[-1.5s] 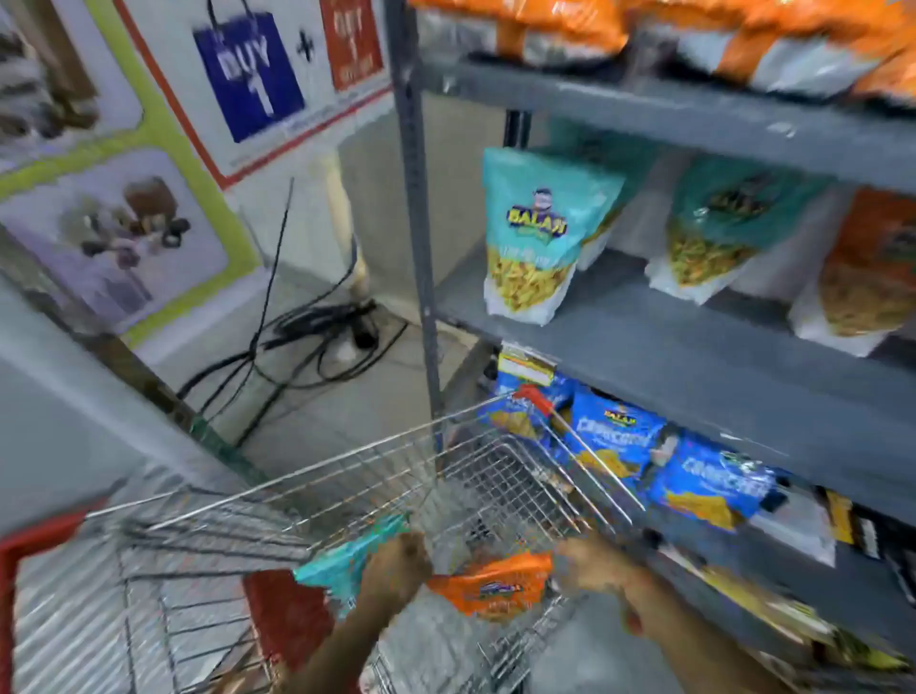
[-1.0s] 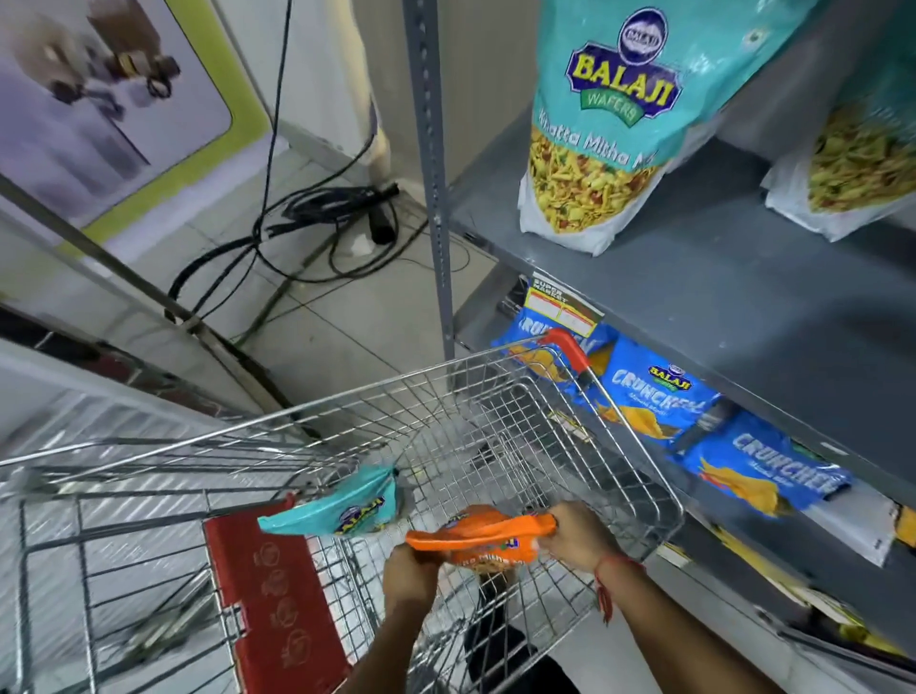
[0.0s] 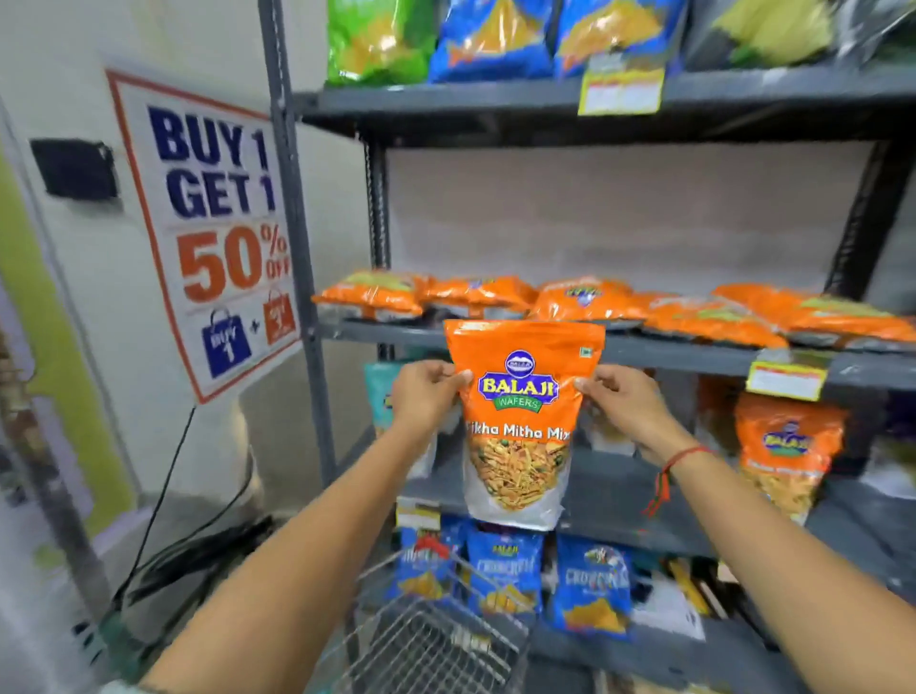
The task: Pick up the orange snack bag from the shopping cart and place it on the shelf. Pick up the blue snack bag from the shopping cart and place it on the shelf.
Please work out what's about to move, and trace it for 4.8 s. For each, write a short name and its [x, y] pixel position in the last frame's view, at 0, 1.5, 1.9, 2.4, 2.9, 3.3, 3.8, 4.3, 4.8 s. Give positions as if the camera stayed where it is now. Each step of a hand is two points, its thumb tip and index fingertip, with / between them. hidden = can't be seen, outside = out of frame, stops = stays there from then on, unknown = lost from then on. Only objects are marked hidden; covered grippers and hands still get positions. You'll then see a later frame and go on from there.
orange Balaji Tikha Mitha Mix bag: [520, 422] [636, 446] stops
teal Balaji Khatta Mitha Mix bag: outside outside outside outside outside outside outside [439, 524] [526, 387]
left hand: [470, 373]/[466, 389] [609, 416]/[608, 428] [600, 419]/[590, 415] [427, 455]/[414, 452] outside outside outside [378, 508]/[376, 523] [461, 329]/[462, 345]
right hand: [575, 380]/[582, 400] [677, 421]/[679, 435] [665, 412]/[682, 422] [519, 418]/[534, 410] [349, 674]/[344, 647] outside [377, 680]/[380, 685] [480, 504]/[487, 509] [581, 356]/[584, 369]

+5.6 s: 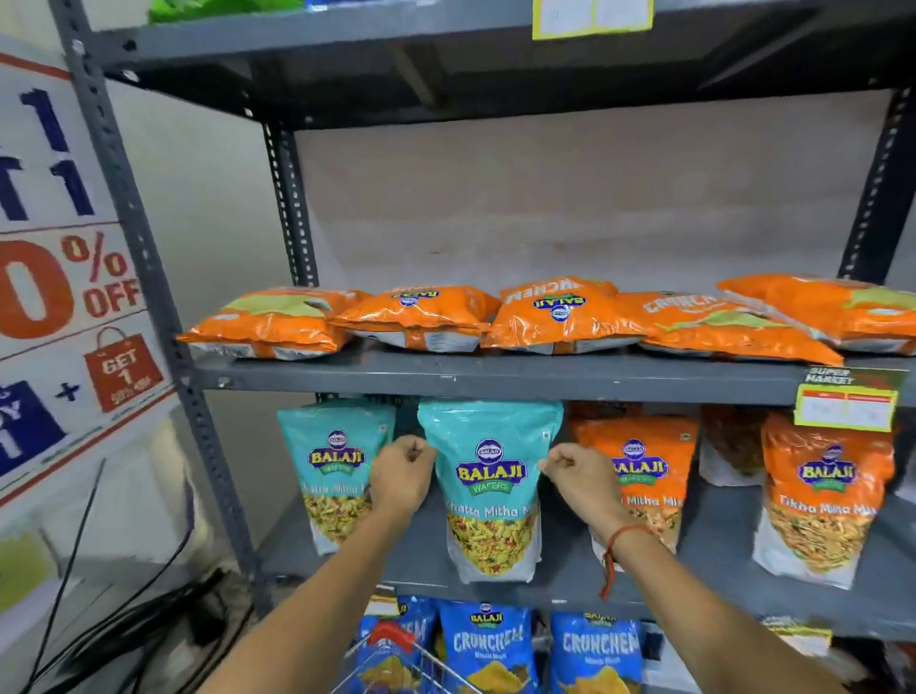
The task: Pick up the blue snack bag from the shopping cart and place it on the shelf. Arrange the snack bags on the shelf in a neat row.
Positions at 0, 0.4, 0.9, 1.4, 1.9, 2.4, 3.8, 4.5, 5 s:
orange Balaji Tikha Mitha Mix bag: [820, 498] [820, 498] [820, 498] [820, 498] [820, 498] [820, 498] [803, 508] stops
left hand: [430, 451]/[434, 464] [446, 453]/[451, 460] [499, 536]/[464, 509] [481, 546]/[455, 512] [553, 534]/[540, 518] [623, 553]/[588, 522] [800, 556]/[762, 533] [755, 589]/[710, 555] [406, 629]/[386, 597]
right hand: [541, 464]/[543, 476] [540, 465]/[540, 469] [517, 552]/[522, 512] [501, 552]/[511, 517] [590, 562]/[611, 521] [665, 569]/[688, 537] [836, 569]/[845, 539] [832, 595]/[870, 586] [485, 623]/[499, 582]

